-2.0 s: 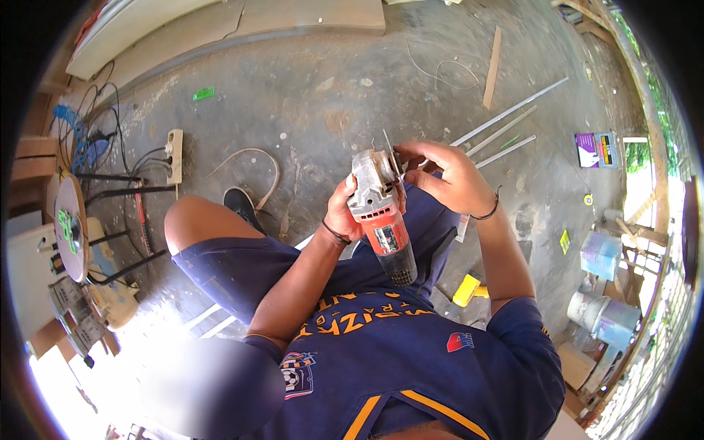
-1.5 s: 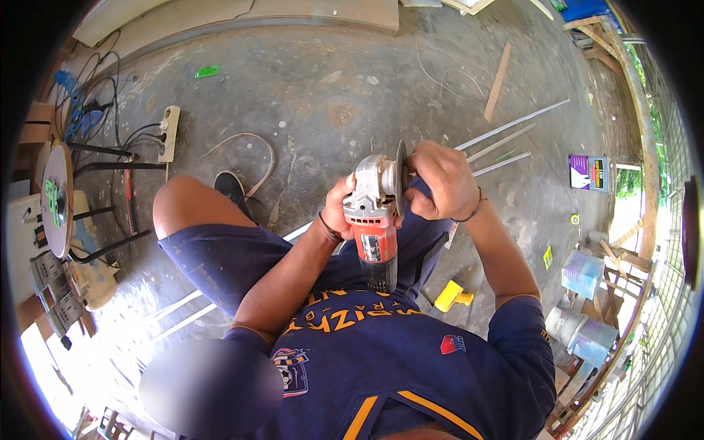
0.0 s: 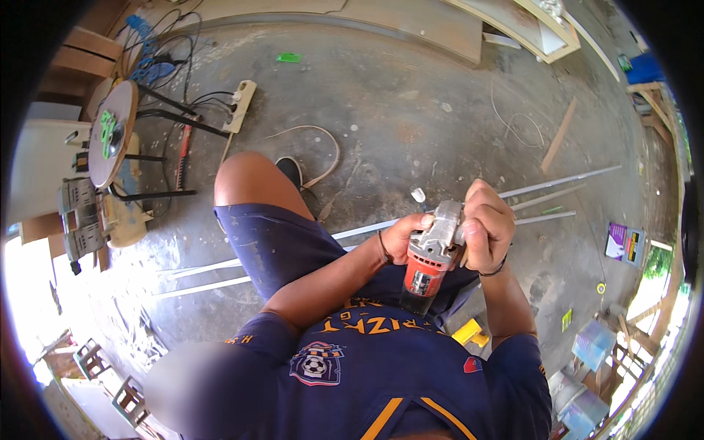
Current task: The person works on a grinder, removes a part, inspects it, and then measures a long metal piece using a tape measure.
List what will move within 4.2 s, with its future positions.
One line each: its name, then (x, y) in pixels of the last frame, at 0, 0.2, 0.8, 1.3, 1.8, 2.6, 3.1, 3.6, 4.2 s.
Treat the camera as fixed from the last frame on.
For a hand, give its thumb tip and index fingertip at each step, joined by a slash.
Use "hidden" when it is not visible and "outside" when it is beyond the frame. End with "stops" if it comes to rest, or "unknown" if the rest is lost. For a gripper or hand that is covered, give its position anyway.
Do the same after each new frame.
red and black angle grinder: (428, 267) (425, 267) (428, 264) (433, 262) (431, 259) (432, 267) (425, 271) (434, 219) (460, 172)
left hand: (427, 215)/(459, 241) (426, 213)/(456, 239) (426, 204)/(461, 234) (433, 208)/(463, 225) (428, 203)/(462, 222) (402, 208)/(441, 222) (414, 217)/(447, 244) (427, 160)/(448, 176) (327, 102)/(325, 109)
right hand: (466, 224)/(471, 226) (466, 213)/(470, 221) (462, 229)/(467, 221) (507, 193)/(484, 188) (496, 188)/(477, 182) (458, 231)/(467, 228) (462, 231)/(468, 232) (517, 179)/(499, 144) (449, 178)/(452, 169)

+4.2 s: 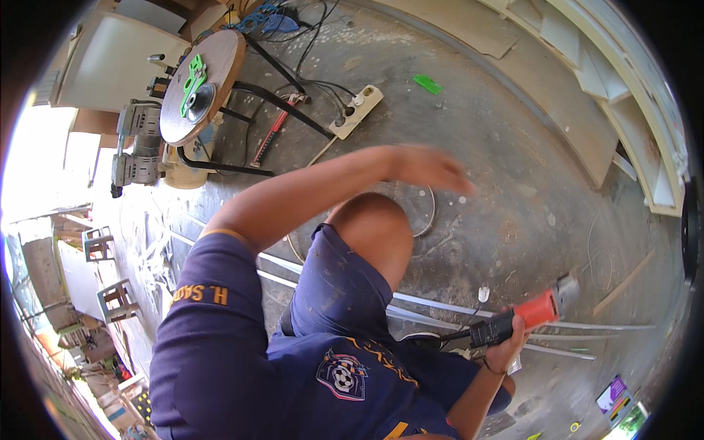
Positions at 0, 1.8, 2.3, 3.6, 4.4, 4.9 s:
red and black angle grinder: (530, 313) (662, 336) hidden (549, 352) (529, 324) (525, 323)
white plug with black grinder cord: (483, 294) (498, 234) (405, 120) (375, 164) (369, 161) (369, 165)
left hand: (460, 194)/(449, 189) (474, 233)/(487, 215) (407, 127)/(401, 119) (374, 169)/(377, 160) stops

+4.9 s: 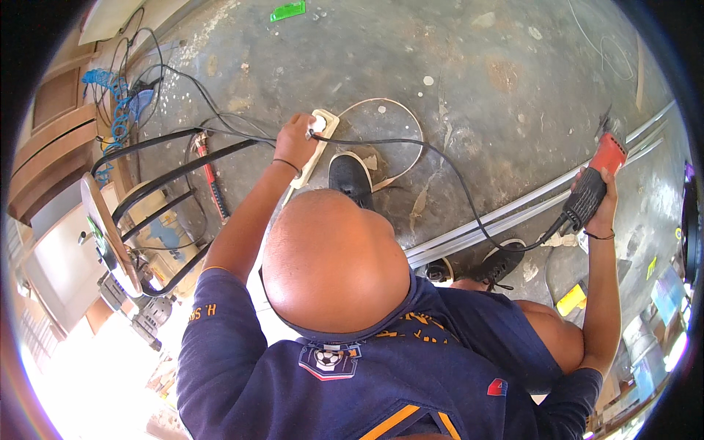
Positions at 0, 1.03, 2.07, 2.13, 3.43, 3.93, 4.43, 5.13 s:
red and black angle grinder: (598, 173) (593, 166) (589, 165) (589, 165) (589, 169) (587, 169) (584, 165) (584, 133)
white plug with black grinder cord: (316, 125) (311, 125) (316, 127) (314, 125) (300, 117) stops
left hand: (317, 133)/(312, 121) (312, 131)/(306, 121) (315, 131)/(313, 119) (312, 129)/(310, 118) (295, 120)/(300, 109) (301, 122)/(302, 109) (300, 128)/(297, 115) (296, 126)/(295, 112)
right hand: (605, 169)/(588, 166) (598, 167)/(581, 166) (592, 163)/(574, 164) (591, 163)/(573, 164) (590, 165)/(573, 166) (588, 164)/(570, 166) (579, 163)/(559, 165) (580, 126)/(559, 120)

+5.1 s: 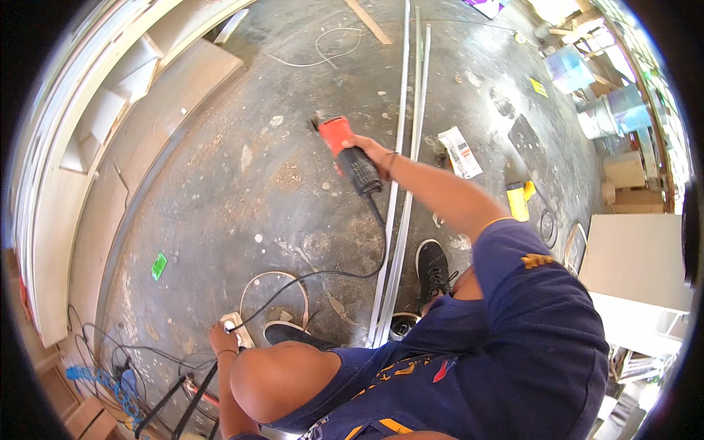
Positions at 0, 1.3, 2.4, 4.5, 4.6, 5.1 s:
red and black angle grinder: (345, 148) (370, 190) (360, 197) stops
left hand: (232, 334)/(223, 326) (267, 368)/(239, 343) (317, 434)/(311, 431) outside outside (429, 413)/(422, 406)
right hand: (344, 144)/(336, 158) (376, 185)/(374, 190) (428, 191)/(425, 153) outside outside outside

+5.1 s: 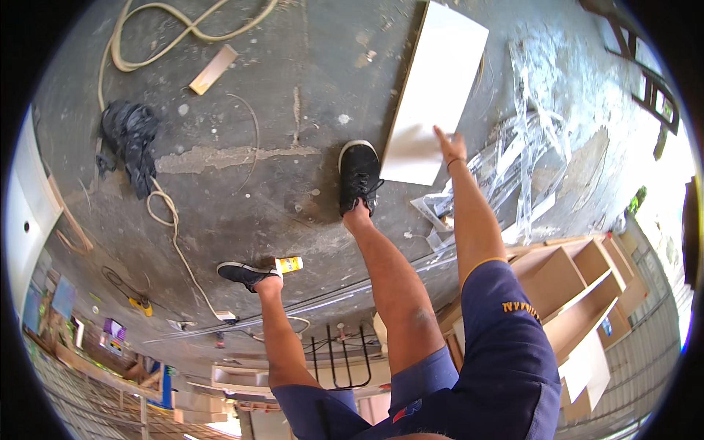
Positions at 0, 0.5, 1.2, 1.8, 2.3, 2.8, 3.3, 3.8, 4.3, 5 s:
red and black angle grinder: (220, 341) (220, 341) (220, 341) (220, 341) (220, 341) (220, 341) (220, 341) (223, 329) (226, 327) (221, 335)
white rectangular board: (435, 93) (402, 77) (200, 318) (193, 375) (159, 356) (213, 374) (215, 355) (212, 341) stops
long aluminium strip: (308, 302) (308, 302) (308, 302) (308, 302) (308, 302) (308, 302) (308, 302) (308, 302) (201, 317) (196, 337)
left hand: (254, 265)/(257, 257) (345, 429)/(336, 428) (338, 428)/(348, 419) (278, 410)/(284, 404) (229, 426)/(243, 425) (242, 396)/(250, 392) (223, 345)/(233, 342) (225, 326)/(229, 329) (227, 324)/(226, 328) (205, 338)/(208, 336)
right hand: (434, 129)/(460, 136) (407, 115)/(435, 108) (200, 328)/(198, 310) (178, 377)/(184, 369) (152, 358)/(153, 349) (202, 374)/(202, 369) (208, 357)/(208, 352) (207, 336)/(207, 334) (193, 326)/(186, 323) (180, 342)/(180, 341)

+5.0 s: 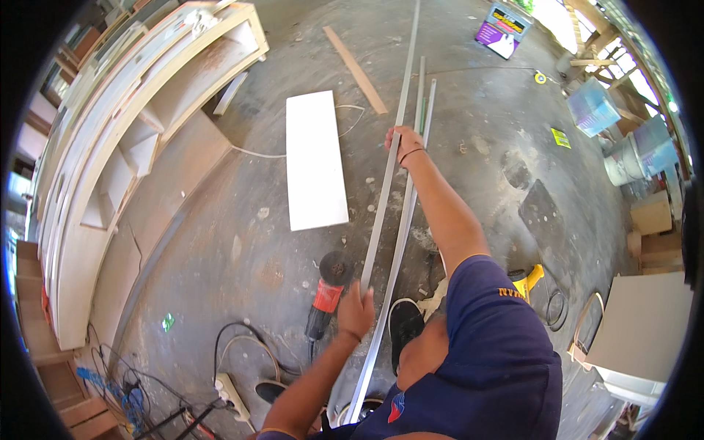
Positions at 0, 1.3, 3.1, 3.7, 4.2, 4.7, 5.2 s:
long aluminium strip: (377, 225) (385, 210) (282, 199) (240, 217) (241, 259) (219, 288) (234, 254)
left hand: (371, 291)/(361, 286) (375, 261)/(369, 255) (263, 261)/(257, 260) (175, 350)/(164, 345) (207, 318)/(198, 313) (208, 320)/(198, 314) (204, 283)/(193, 272)
right hand: (396, 127)/(393, 128) (394, 132)/(388, 138) (336, 91)/(329, 93) (255, 183)/(250, 190) (223, 277)/(222, 278) (305, 281)/(308, 276) (464, 400)/(464, 399)

